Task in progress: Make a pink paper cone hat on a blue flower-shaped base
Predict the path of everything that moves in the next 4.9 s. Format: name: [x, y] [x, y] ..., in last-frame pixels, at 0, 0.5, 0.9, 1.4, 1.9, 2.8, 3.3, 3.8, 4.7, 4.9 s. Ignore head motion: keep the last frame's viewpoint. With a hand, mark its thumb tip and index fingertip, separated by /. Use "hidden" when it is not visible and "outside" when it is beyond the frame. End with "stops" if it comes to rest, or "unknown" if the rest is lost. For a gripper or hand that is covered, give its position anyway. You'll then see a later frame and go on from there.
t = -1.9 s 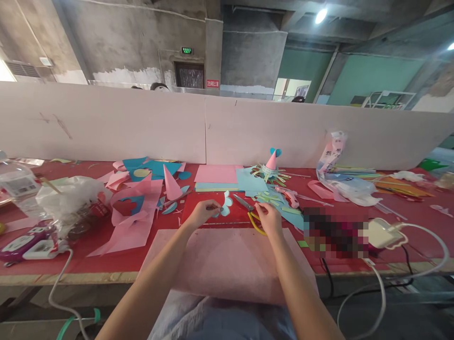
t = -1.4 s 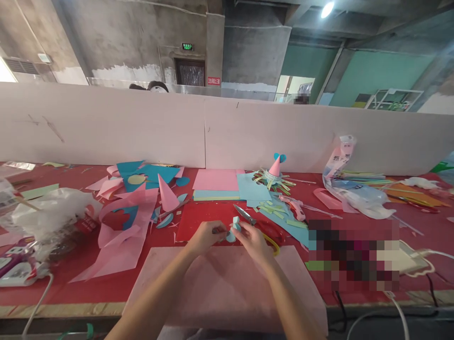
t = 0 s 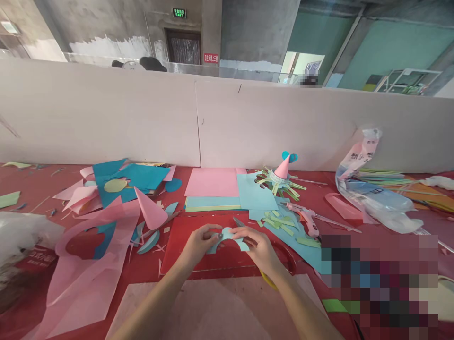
light blue paper flower ring: [229, 237] [228, 236] [229, 233] [230, 229] [230, 226] [230, 238] stops
left hand: [223, 233]/[221, 230] [221, 235]/[220, 232] [219, 233]/[220, 230] [220, 234]/[218, 240] [218, 234]/[217, 239] [217, 231]/[219, 235] [218, 234]/[220, 219] [219, 240]/[227, 230] stops
right hand: [239, 244]/[233, 241] [237, 237]/[235, 238] [238, 235]/[239, 240] [244, 227]/[242, 232] [246, 225]/[238, 230] [243, 230]/[242, 239] [242, 231]/[246, 242] [241, 232]/[240, 240] [239, 235]/[244, 245] [240, 234]/[241, 241]

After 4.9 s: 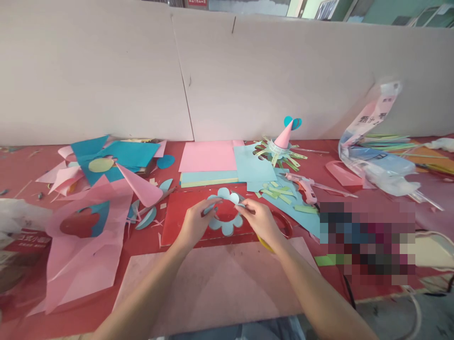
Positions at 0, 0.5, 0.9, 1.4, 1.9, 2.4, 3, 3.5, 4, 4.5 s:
left hand: [216, 209]/[222, 201] [212, 207]/[216, 198] [215, 207]/[218, 201] [212, 202]/[216, 203] [223, 221]/[229, 202] [228, 221]/[229, 205] [208, 212]/[217, 197] [219, 221]/[229, 205] [227, 222]/[224, 205] [215, 212]/[215, 199]
right hand: [238, 206]/[239, 212] [238, 206]/[240, 212] [241, 202]/[240, 209] [243, 199]/[242, 199] [246, 200]/[240, 196] [251, 204]/[247, 189] [245, 203]/[247, 207] [244, 204]/[241, 200] [250, 199]/[247, 197] [247, 202]/[246, 203]

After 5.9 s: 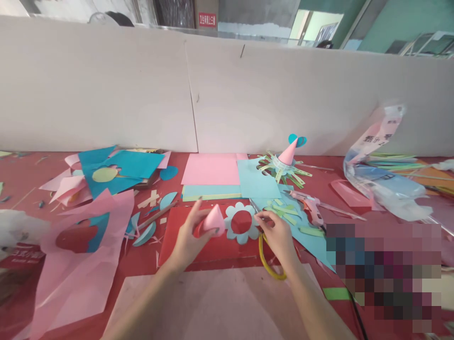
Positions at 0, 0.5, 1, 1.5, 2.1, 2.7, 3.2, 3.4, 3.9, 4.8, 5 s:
light blue paper flower ring: [241, 222] [251, 198] [217, 211] [219, 223] [218, 233] [222, 238] [220, 237] [218, 236] [215, 235] [219, 231] [216, 234]
plain pink paper cone: [214, 222] [219, 230] [217, 227] [217, 227] [217, 227] [219, 233] [216, 234] [216, 233] [215, 233] [223, 251] [230, 233]
left hand: [212, 227]/[199, 199] [218, 234]/[211, 204] [180, 210]/[189, 199] [203, 221]/[204, 208] [201, 219]/[206, 214] [215, 246]/[219, 220] [217, 251]/[214, 216] [217, 255]/[210, 211] [192, 216]/[193, 215] [203, 225]/[205, 217] [202, 217]/[204, 224]
right hand: [256, 216]/[256, 219] [284, 193]/[285, 194] [238, 207]/[239, 212] [236, 224]/[237, 222] [241, 232]/[236, 225] [237, 236]/[232, 226] [236, 236]/[230, 233] [242, 231]/[236, 230] [243, 227]/[237, 225] [234, 229]/[234, 223] [234, 231]/[232, 233]

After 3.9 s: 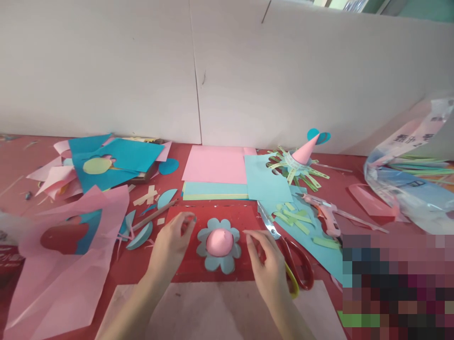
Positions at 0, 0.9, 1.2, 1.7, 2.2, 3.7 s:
light blue paper flower ring: [219, 246] [223, 242] [220, 246] [231, 244] [275, 259] [232, 226]
plain pink paper cone: [219, 243] [228, 266] [236, 245] [226, 245] hidden [226, 233]
left hand: [193, 221]/[194, 218] [206, 232]/[208, 221] [204, 225]/[206, 231] [210, 236]/[217, 230] unknown
right hand: [252, 239]/[245, 235] [241, 240]/[240, 231] [241, 243]/[238, 244] [251, 238]/[248, 242] [285, 239]/[278, 245] [242, 246]/[241, 253]

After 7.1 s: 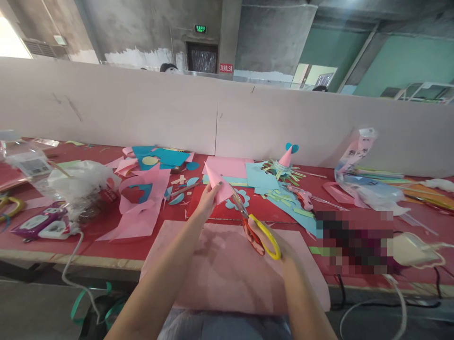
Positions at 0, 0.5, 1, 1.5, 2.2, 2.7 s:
left hand: [221, 183]/[221, 178] [217, 183]/[220, 180] [207, 179]/[209, 177] [214, 185]/[218, 181] [214, 180]/[220, 180] [219, 183]/[221, 179]
right hand: [247, 218]/[252, 237] [242, 224]/[247, 236] [247, 232]/[243, 229] [246, 230]/[242, 227] [237, 225]/[243, 235] [235, 226]/[246, 234]

